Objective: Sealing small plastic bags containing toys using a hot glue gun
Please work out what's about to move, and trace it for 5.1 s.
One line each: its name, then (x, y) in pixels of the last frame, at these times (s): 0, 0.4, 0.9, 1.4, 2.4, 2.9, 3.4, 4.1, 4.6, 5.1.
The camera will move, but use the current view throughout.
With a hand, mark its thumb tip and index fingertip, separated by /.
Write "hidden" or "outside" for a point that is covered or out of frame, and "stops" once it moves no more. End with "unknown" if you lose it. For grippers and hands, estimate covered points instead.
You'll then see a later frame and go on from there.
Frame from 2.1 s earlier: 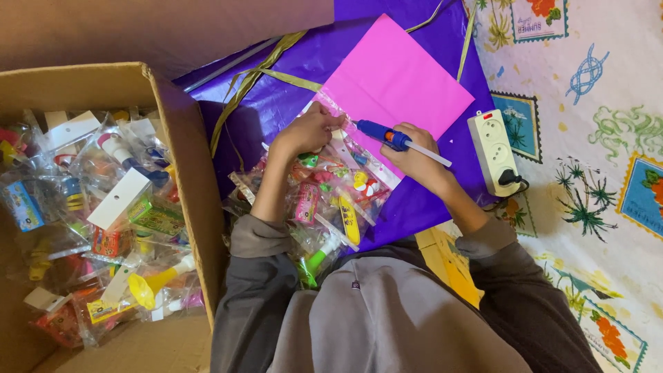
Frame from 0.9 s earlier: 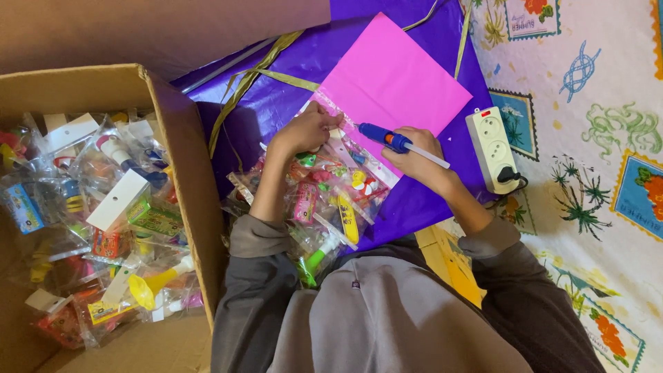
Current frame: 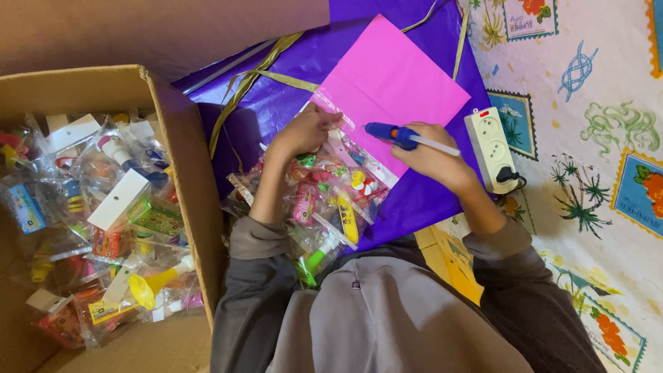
blue hot glue gun: (392, 134) (394, 124) (396, 114) (384, 121) (379, 124) (378, 124) (390, 116) (423, 130) (395, 145) (388, 143)
clear toy bag with white header card: (326, 162) (338, 155) (343, 156) (344, 160) (345, 159) (343, 159) stops
left hand: (323, 136)/(341, 121) (340, 126)/(354, 104) (339, 125)/(344, 113) (339, 129)/(345, 123) (342, 132)/(342, 124) (362, 144)/(348, 132) (370, 163)/(349, 138) (370, 135)/(350, 137) (364, 120)/(348, 128) (363, 117)/(349, 128)
right hand: (393, 151)/(403, 145) (379, 146)/(385, 142) (379, 144)/(384, 135) (376, 142)/(376, 132) (375, 143)/(379, 135) (374, 143)/(378, 134) (375, 138)/(376, 130) (411, 141)/(410, 150) (390, 162)/(400, 154) (383, 158)/(395, 151)

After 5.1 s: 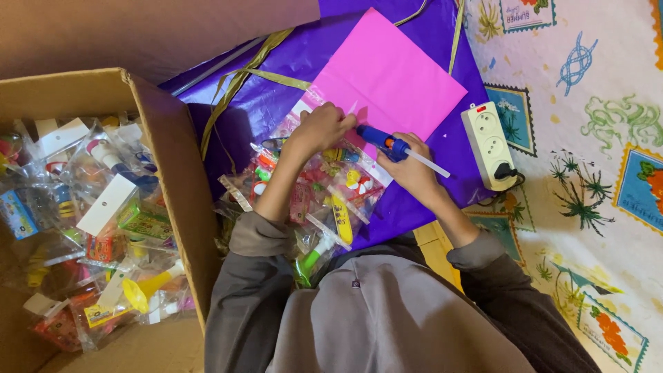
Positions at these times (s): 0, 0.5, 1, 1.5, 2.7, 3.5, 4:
blue hot glue gun: (382, 141) (380, 141) (382, 141) (386, 141) (384, 138) (411, 142) (407, 145)
left hand: (356, 115)/(343, 127) (356, 116)/(342, 129) (356, 117)/(342, 128) (356, 116)/(343, 128) (358, 118)/(344, 129) (368, 161)/(350, 130) (366, 161)/(351, 133)
right hand: (378, 156)/(390, 149) (376, 155)/(391, 148) (377, 155)/(389, 146) (381, 153)/(393, 152) (382, 151)/(395, 149) (403, 157)/(411, 154) (400, 159)/(407, 154)

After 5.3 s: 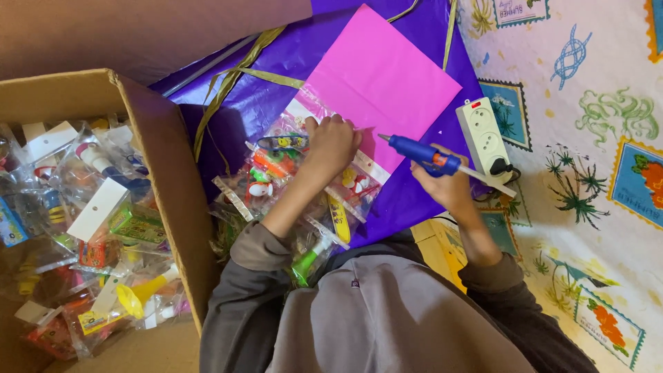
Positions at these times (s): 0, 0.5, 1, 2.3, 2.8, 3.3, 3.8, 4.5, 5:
blue hot glue gun: (424, 154) (389, 148) (384, 147) (408, 147) (418, 144) (423, 146) (402, 159) (390, 152) (392, 151)
left hand: (362, 134)/(347, 133) (359, 122)/(347, 134) (358, 122)/(347, 133) (362, 146)/(349, 140) (357, 150)/(354, 138) (361, 147)/(353, 140) (360, 134)/(354, 140) stops
right hand: (408, 165)/(418, 165) (385, 160)/(397, 159) (383, 160)/(394, 158) (405, 161)/(414, 159) (411, 156)/(421, 155) (411, 158)/(420, 155) (395, 172)/(408, 168) (384, 163)/(398, 162) (388, 163)/(401, 164)

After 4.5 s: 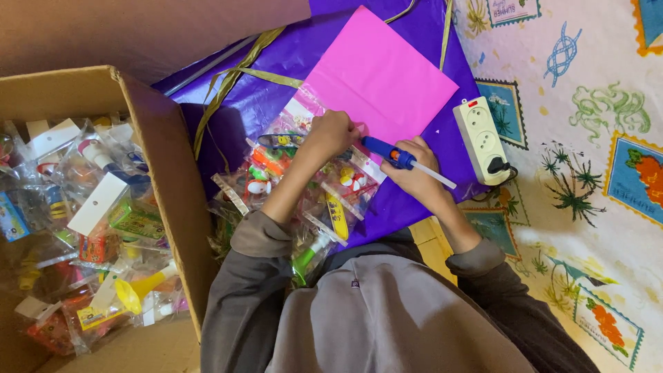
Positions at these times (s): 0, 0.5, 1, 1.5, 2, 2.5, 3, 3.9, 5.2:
blue hot glue gun: (388, 152) (391, 151) (392, 153) (390, 153) (409, 156) (410, 158) (406, 165) (395, 156) (386, 153)
left hand: (360, 133)/(354, 140) (362, 134)/(356, 140) (362, 132)/(355, 139) (359, 138)/(354, 144) (357, 146)/(354, 137) (356, 148)/(356, 139) (362, 140)/(357, 137) stops
right hand: (383, 163)/(396, 162) (387, 163)/(399, 164) (389, 165)/(402, 165) (388, 167)/(403, 165) (400, 169)/(416, 165) (401, 168)/(417, 170) (397, 176)/(409, 171) (389, 165)/(401, 168) (384, 163)/(400, 169)

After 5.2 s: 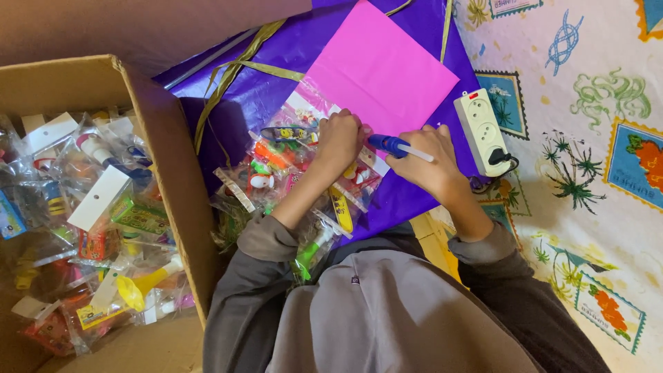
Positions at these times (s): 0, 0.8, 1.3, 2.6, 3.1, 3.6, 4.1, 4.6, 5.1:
blue hot glue gun: (390, 144) (413, 146) (411, 138) (416, 145) stops
left hand: (364, 132)/(359, 132) (363, 148)/(357, 140) (363, 150)/(361, 141) (343, 129)/(337, 116) (342, 131)/(338, 114) (342, 131)/(340, 115) (345, 128)/(339, 116) (346, 135)/(342, 118) (342, 132)/(339, 115)
right hand: (387, 155)/(403, 161) (401, 158)/(422, 161) (408, 166)/(417, 142) (377, 145)/(356, 129) (388, 150)/(362, 135) (394, 161)/(369, 141) (375, 146)/(354, 130) (390, 164)/(368, 144) (384, 165)/(367, 143)

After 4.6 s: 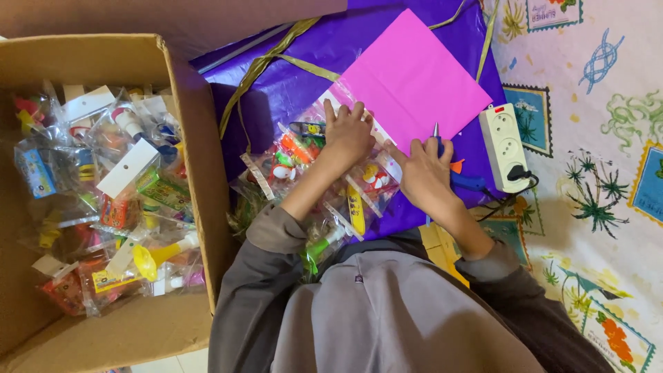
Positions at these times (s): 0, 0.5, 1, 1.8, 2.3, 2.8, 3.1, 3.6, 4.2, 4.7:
clear toy bag with white header card: (359, 156) (355, 154) (355, 151) (357, 152) (334, 159) (334, 159) (334, 159) (334, 159) hidden hidden
left hand: (369, 136)/(366, 120) (365, 133)/(363, 116) (365, 120)/(360, 115) (375, 115)/(361, 109) (300, 115)/(291, 100) (208, 249)/(191, 205) (174, 294)/(149, 262) (130, 302)/(107, 287) (134, 285)/(127, 276) (132, 285)/(133, 282)
right hand: (411, 170)/(390, 148) (404, 169)/(390, 146) (400, 146)/(384, 128) (407, 168)/(397, 147) (383, 188)/(376, 181) (375, 201)/(360, 173) (370, 211)/(363, 192) (304, 204)/(290, 167) (129, 267)/(116, 262) (154, 244)/(147, 243)

